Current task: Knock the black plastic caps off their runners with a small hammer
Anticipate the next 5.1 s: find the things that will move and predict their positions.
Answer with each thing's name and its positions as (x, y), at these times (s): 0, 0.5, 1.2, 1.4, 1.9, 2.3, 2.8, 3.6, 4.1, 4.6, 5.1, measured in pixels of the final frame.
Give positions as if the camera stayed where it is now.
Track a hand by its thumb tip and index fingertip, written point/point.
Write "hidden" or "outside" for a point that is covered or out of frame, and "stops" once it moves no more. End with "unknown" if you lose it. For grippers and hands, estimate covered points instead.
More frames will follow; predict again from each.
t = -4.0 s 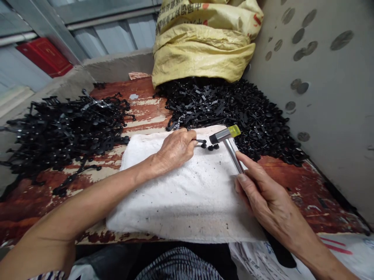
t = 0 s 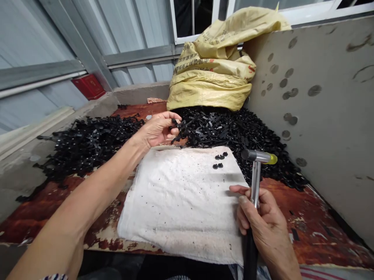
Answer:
small hammer with yellow tip: (254, 202) (255, 207) (256, 216) (260, 216) (260, 217) (260, 214) (260, 212) (261, 212) (276, 225) (263, 202) (255, 186)
black plastic runner: (181, 128) (209, 191) (221, 190) (224, 187) (220, 179) (212, 170) stops
left hand: (181, 127)/(180, 122) (207, 178)/(206, 173) (218, 171)/(216, 173) (214, 171)/(210, 178) (220, 174)/(217, 181) (209, 166)/(209, 170) stops
right hand: (241, 192)/(241, 193) (240, 196)/(237, 195) (242, 196)/(241, 200) (247, 194)/(248, 200) (247, 195)/(244, 199) (247, 194)/(242, 199) (249, 194)/(243, 198) (249, 195)/(244, 198) (272, 197)/(254, 198) unknown

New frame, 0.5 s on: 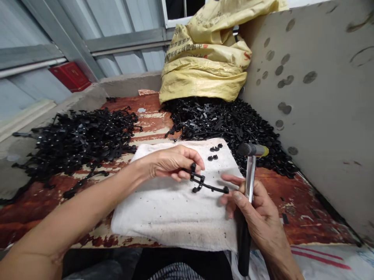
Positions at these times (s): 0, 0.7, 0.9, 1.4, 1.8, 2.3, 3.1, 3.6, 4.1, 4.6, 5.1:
small hammer with yellow tip: (248, 196) (249, 205) (253, 204) (253, 206) (253, 202) (253, 201) (254, 201) (268, 212) (256, 191) (248, 176) (241, 170)
black plastic runner: (203, 183) (215, 182) (218, 179) (214, 170) (206, 162) stops
left hand: (201, 170)/(200, 166) (212, 163)/(210, 165) (208, 163)/(204, 171) (214, 166)/(211, 173) (203, 158)/(203, 163) (204, 157)/(204, 162) (205, 158)/(203, 164) (204, 158)/(202, 164) stops
right hand: (233, 187)/(231, 185) (236, 186)/(235, 190) (240, 185)/(242, 190) (241, 185)/(238, 189) (241, 184)/(236, 189) (242, 184)/(237, 188) (242, 185)/(237, 188) (265, 186)/(247, 187) unknown

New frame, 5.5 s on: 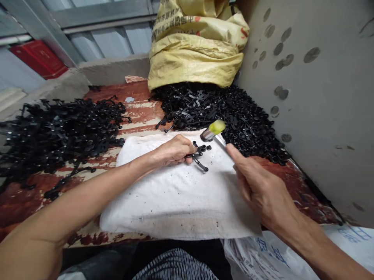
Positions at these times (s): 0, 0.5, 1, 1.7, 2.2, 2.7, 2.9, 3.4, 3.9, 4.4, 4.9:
small hammer with yellow tip: (236, 162) (226, 160) (228, 158) (226, 158) (244, 165) (244, 165) (244, 166) (244, 165) (244, 166) (243, 164) (248, 168)
black plastic runner: (197, 155) (208, 175) (202, 171) (201, 158) (200, 146) stops
left hand: (195, 150)/(192, 156) (211, 170)/(202, 177) (204, 165)/(198, 170) (210, 153)/(203, 154) (205, 143)/(203, 143) (204, 145)/(203, 144) (205, 145)/(203, 144) (205, 143)/(202, 143) (205, 144)/(202, 143) (206, 143)/(203, 140) (204, 144)/(201, 140)
right hand: (238, 173)/(222, 150) (213, 157)/(218, 160) (212, 155)/(213, 155) (212, 150)/(214, 153) (232, 149)/(236, 155) (233, 149)/(237, 155) (233, 149)/(236, 155) (233, 149)/(237, 155) (233, 149)/(237, 156) (233, 149)/(237, 156) (240, 159)/(230, 153)

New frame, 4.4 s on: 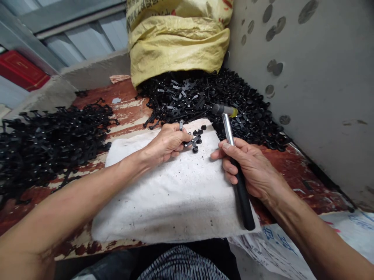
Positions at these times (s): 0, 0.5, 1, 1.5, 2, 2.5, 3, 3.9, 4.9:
small hammer with yellow tip: (233, 157) (239, 160) (234, 157) (262, 156) (231, 156) (244, 161) (248, 159) (249, 161) hidden
left hand: (193, 138)/(189, 135) (192, 139)/(187, 135) (192, 139)/(186, 134) (193, 140)/(187, 136) (191, 141)/(188, 138) (191, 139)/(187, 140) (192, 134)/(191, 141) (193, 135)/(191, 141) (191, 136)/(183, 141)
right hand: (219, 142)/(226, 149) (229, 152)/(219, 146) (238, 162)/(221, 135) (246, 161)/(232, 123) (236, 164)/(218, 138) (234, 160)/(223, 141) (238, 148)/(234, 137) (239, 150)/(234, 138) unknown

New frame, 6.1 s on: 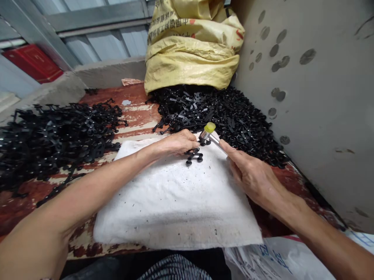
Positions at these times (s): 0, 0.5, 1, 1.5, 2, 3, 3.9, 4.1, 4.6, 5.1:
small hammer with yellow tip: (230, 155) (232, 157) (242, 180) (259, 179) (262, 178) stops
black plastic runner: (194, 153) (194, 153) (185, 167) (189, 164) (198, 161) (194, 156) (207, 155) stops
left hand: (199, 147)/(191, 150) (199, 147)/(192, 152) (183, 157)/(185, 154) (184, 159)/(182, 158) (203, 151)/(200, 155) (192, 149)/(190, 150) (208, 149)/(205, 156) stops
right hand: (235, 159)/(222, 137) (233, 162)/(220, 142) (239, 176)/(227, 159) (248, 167)/(242, 154) (254, 165)/(245, 153) stops

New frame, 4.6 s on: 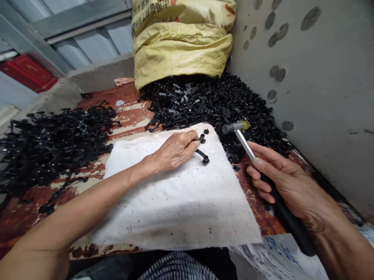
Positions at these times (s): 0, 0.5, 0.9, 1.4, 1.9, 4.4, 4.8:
small hammer with yellow tip: (259, 168) (259, 168) (258, 169) (248, 150) (245, 153) hidden (182, 185)
left hand: (199, 142)/(195, 151) (200, 143)/(195, 151) (199, 143)/(191, 149) (199, 143)/(190, 150) (198, 145)/(192, 152) (173, 184)/(208, 148) (205, 118)/(209, 102)
right hand: (249, 157)/(242, 144) (249, 157)/(241, 143) (247, 158)/(240, 143) (242, 156)/(232, 127) (240, 157)/(228, 129) unknown

